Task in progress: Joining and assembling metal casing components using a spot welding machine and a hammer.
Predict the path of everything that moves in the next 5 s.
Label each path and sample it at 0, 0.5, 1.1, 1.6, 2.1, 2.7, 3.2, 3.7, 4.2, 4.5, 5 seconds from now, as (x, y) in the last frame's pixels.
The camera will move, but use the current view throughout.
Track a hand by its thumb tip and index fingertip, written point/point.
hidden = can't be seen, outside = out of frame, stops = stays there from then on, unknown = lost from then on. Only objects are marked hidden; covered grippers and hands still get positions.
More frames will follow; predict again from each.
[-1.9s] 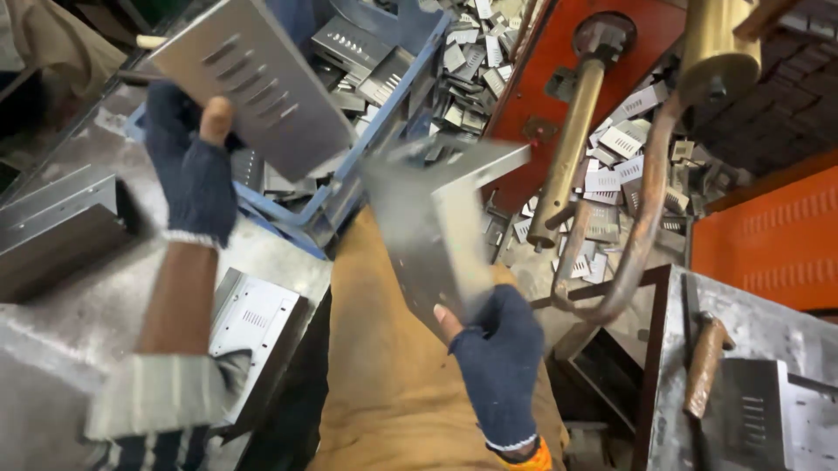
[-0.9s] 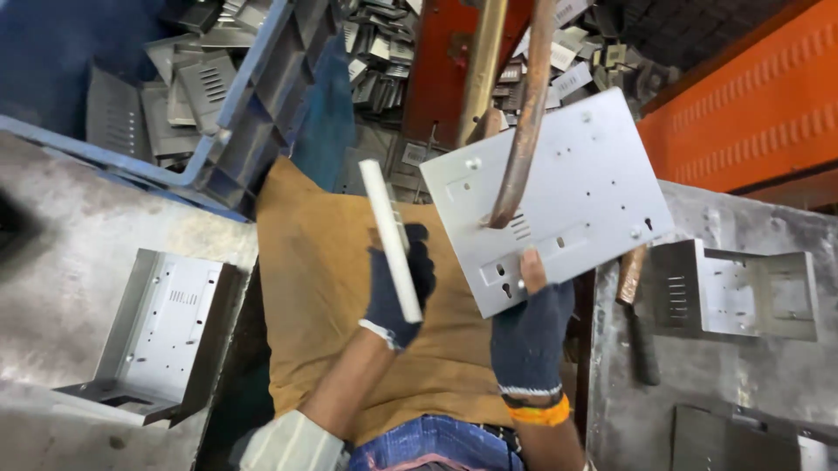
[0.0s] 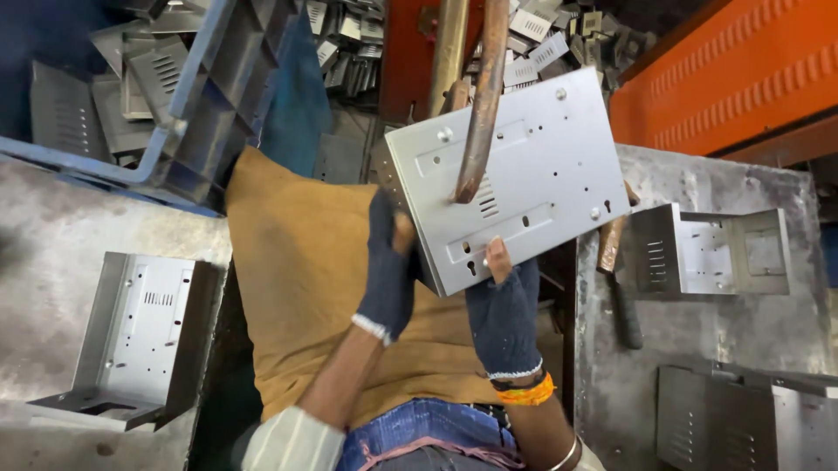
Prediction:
bent sheet-metal casing body: (508, 181) (518, 134) (524, 115) (532, 114) (525, 159) (537, 137) (539, 142) (544, 170) (525, 133) (533, 135) (532, 135)
small louvered metal end plate: (406, 216) (410, 161) (416, 141) (417, 148) (472, 254) (490, 245) (489, 250) (462, 262) (483, 239) (489, 244) hidden
left hand: (399, 215)/(399, 191) (445, 215)/(395, 144) (441, 188)/(401, 125) (405, 168)/(407, 146) (416, 203)/(441, 151) (425, 203)/(443, 182) (424, 208)/(442, 174) (341, 177)/(361, 143) (419, 195)/(441, 169) (419, 208)/(437, 182) (420, 217)/(432, 202)
right hand: (501, 249)/(506, 224) (506, 198)/(505, 175) (501, 182)/(502, 156) (508, 189)/(518, 155) (562, 194)/(549, 171) (555, 186)/(559, 164) (549, 200)/(560, 170) (560, 227)/(575, 187) (574, 183)/(565, 162) (558, 183)/(560, 150) (557, 189)/(564, 149)

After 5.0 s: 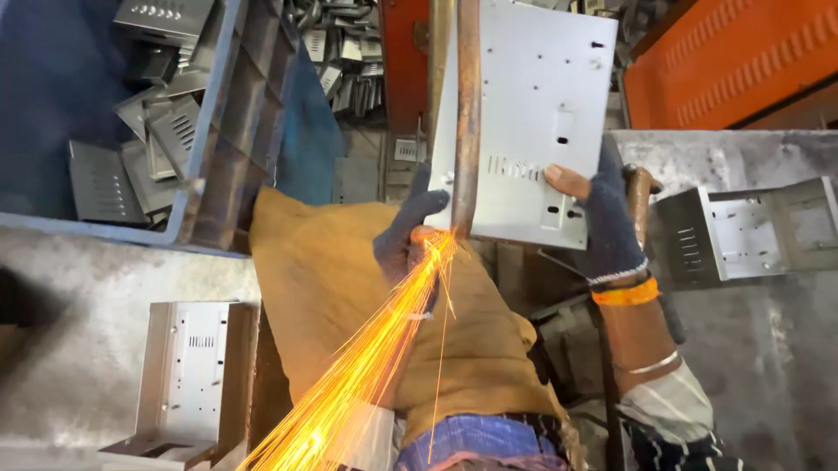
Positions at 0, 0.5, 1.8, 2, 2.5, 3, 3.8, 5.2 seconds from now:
bent sheet-metal casing body: (524, 127) (481, 99) (417, 111) (432, 101) (496, 236) (559, 174) (558, 174) (357, 169)
small louvered metal end plate: hidden hidden hidden hidden (437, 225) (409, 200) (410, 227) (484, 198)
left hand: (425, 223)/(436, 206) (457, 225)/(438, 189) (346, 222)/(345, 205) (361, 214)/(354, 193) (434, 198)/(405, 160) (452, 229)/(422, 138) (370, 198)/(420, 146) (422, 166)/(401, 180)
right hand: (555, 177)/(559, 136) (544, 110)/(531, 84) (490, 147)/(485, 111) (494, 143)/(488, 111) (505, 173)/(509, 174) (499, 186)/(520, 193) (489, 195)/(508, 200) (457, 226)/(479, 149)

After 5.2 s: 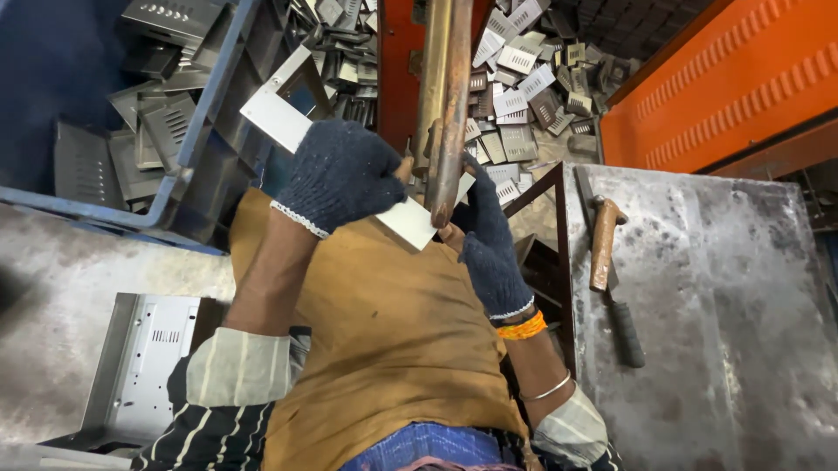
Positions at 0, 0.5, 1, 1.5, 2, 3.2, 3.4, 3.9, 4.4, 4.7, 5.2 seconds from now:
bent sheet-metal casing body: (347, 164) (345, 167) (357, 167) (344, 218) (681, 278) (702, 272) stops
small louvered metal end plate: (461, 190) (464, 195) (473, 193) (459, 222) (715, 332) (652, 282) stops
bent sheet-metal casing body: (147, 373) (147, 373) (147, 373) (147, 373) hidden (142, 381) (73, 395) (326, 203) (321, 197) (308, 190) (309, 199)
small louvered metal end plate: hidden hidden hidden hidden hidden hidden hidden hidden (208, 129) (212, 129) (191, 104)
left hand: (410, 167)/(389, 179) (406, 180)/(387, 179) (416, 188)/(397, 178) (408, 230)/(381, 228) (628, 398)/(655, 358) (161, 373)/(120, 368) (146, 387)/(118, 350) (163, 128)/(139, 120) (212, 133)/(190, 134) (218, 143)/(201, 146) (176, 122)/(177, 117)
right hand: (438, 227)/(466, 158) (436, 229)/(461, 168) (466, 219)/(487, 158) (493, 203)/(474, 179) (802, 289)/(760, 310) (222, 382)/(188, 355) (207, 360)/(166, 340) (347, 246)/(380, 240) (353, 245)/(385, 244) (346, 248)/(378, 245) (344, 257)/(381, 254)

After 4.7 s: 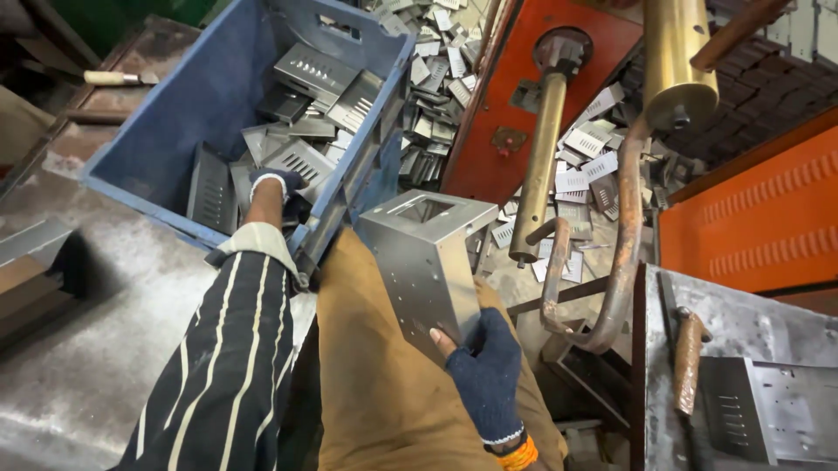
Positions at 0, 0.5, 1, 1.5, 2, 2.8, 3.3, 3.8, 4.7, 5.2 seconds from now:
bent sheet-metal casing body: (422, 272) (427, 289) (564, 438) outside (699, 435) (718, 430) (705, 394) (720, 368) (709, 357) (719, 369)
small louvered metal end plate: (301, 167) (297, 148) (233, 255) (430, 345) (495, 366) (508, 364) (518, 354) (533, 299) (543, 282) (535, 293)
left hand: (304, 181)/(286, 180) (281, 162)/(282, 157) (179, 285)/(228, 228) (431, 330)/(462, 318) (472, 334)/(501, 361) (490, 323)/(524, 310) (557, 422)/(499, 311) (565, 352)/(515, 263) (571, 330)/(513, 239) (492, 271)/(519, 244)
right hand: (435, 330)/(468, 333) (435, 341)/(472, 346) (502, 408)/(538, 388) (771, 420)/(754, 375) (615, 433)/(616, 395) (621, 432)/(624, 394) (630, 410)/(623, 372) (632, 363)/(625, 329) (631, 349)/(633, 312) (633, 364)/(646, 325)

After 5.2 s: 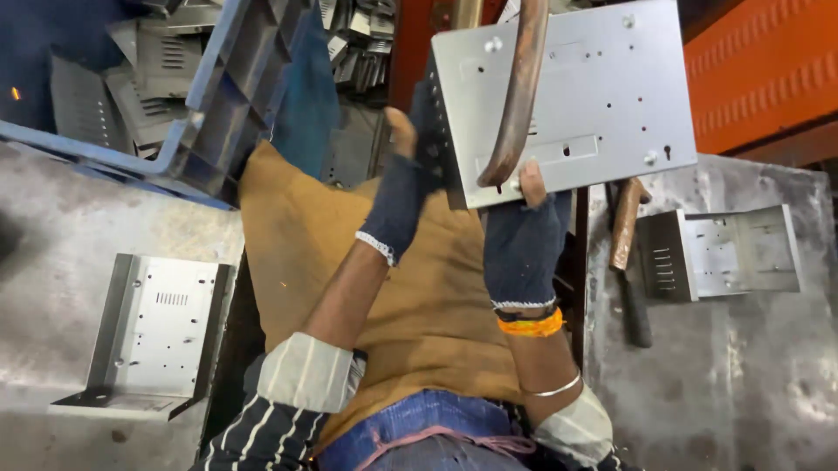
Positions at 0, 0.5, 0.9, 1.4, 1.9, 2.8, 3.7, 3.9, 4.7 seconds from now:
bent sheet-metal casing body: (563, 102) (544, 150) (553, 133) (570, 133) (566, 122) (532, 95) (479, 98) (442, 93) (528, 183)
small louvered metal end plate: (443, 128) (471, 238) (498, 232) (509, 235) hidden hidden hidden hidden (450, 169)
left hand: (394, 111)/(432, 90) (407, 178)/(429, 147) (442, 190)/(462, 162) (448, 188)/(464, 169) (439, 197)/(458, 177) (457, 219)/(466, 175) (387, 200)/(392, 173) (356, 192)/(357, 170) (462, 179)/(442, 113)
right hand: (534, 175)/(551, 141) (582, 196)/(572, 166) (576, 169)/(572, 158) (576, 176)/(575, 160) (574, 170)/(575, 154) (579, 126)/(569, 98) (524, 129)/(520, 96) (497, 129)/(498, 102) (501, 158)/(503, 181)

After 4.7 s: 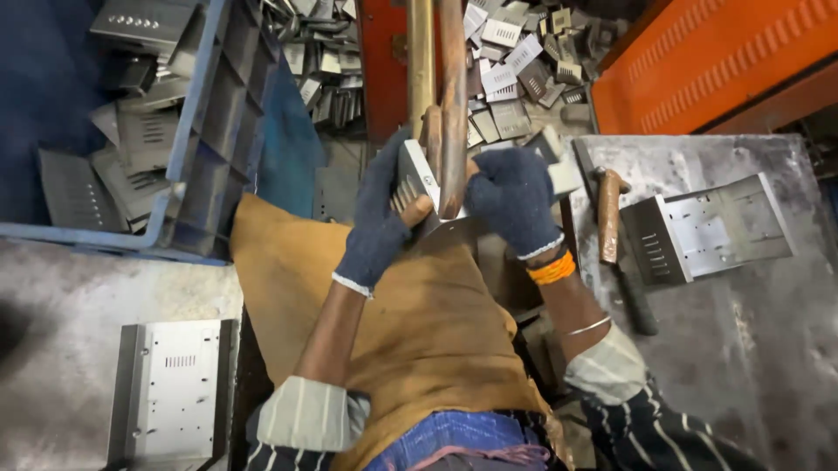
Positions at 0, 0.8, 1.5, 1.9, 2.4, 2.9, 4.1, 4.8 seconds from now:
bent sheet-metal casing body: (491, 190) (504, 182) (468, 269) (346, 229) (343, 156) (358, 152) (679, 257) (704, 215)
small louvered metal end plate: (416, 190) (400, 205) (391, 292) (458, 236) (459, 176) (471, 171) (781, 321) (629, 229)
left hand: (428, 198)/(399, 140) (433, 235)/(413, 156) (302, 266)/(339, 240) (416, 214)/(389, 229) (411, 175)/(381, 183) (418, 184)/(396, 182) (662, 328)/(682, 308) (436, 269)/(451, 246)
right hand: (462, 171)/(469, 191) (467, 200)/(480, 197) (457, 234)/(482, 266) (507, 222)/(509, 187) (430, 226)/(458, 161) (440, 219)/(457, 150) (812, 246)/(763, 263) (618, 218)/(619, 219)

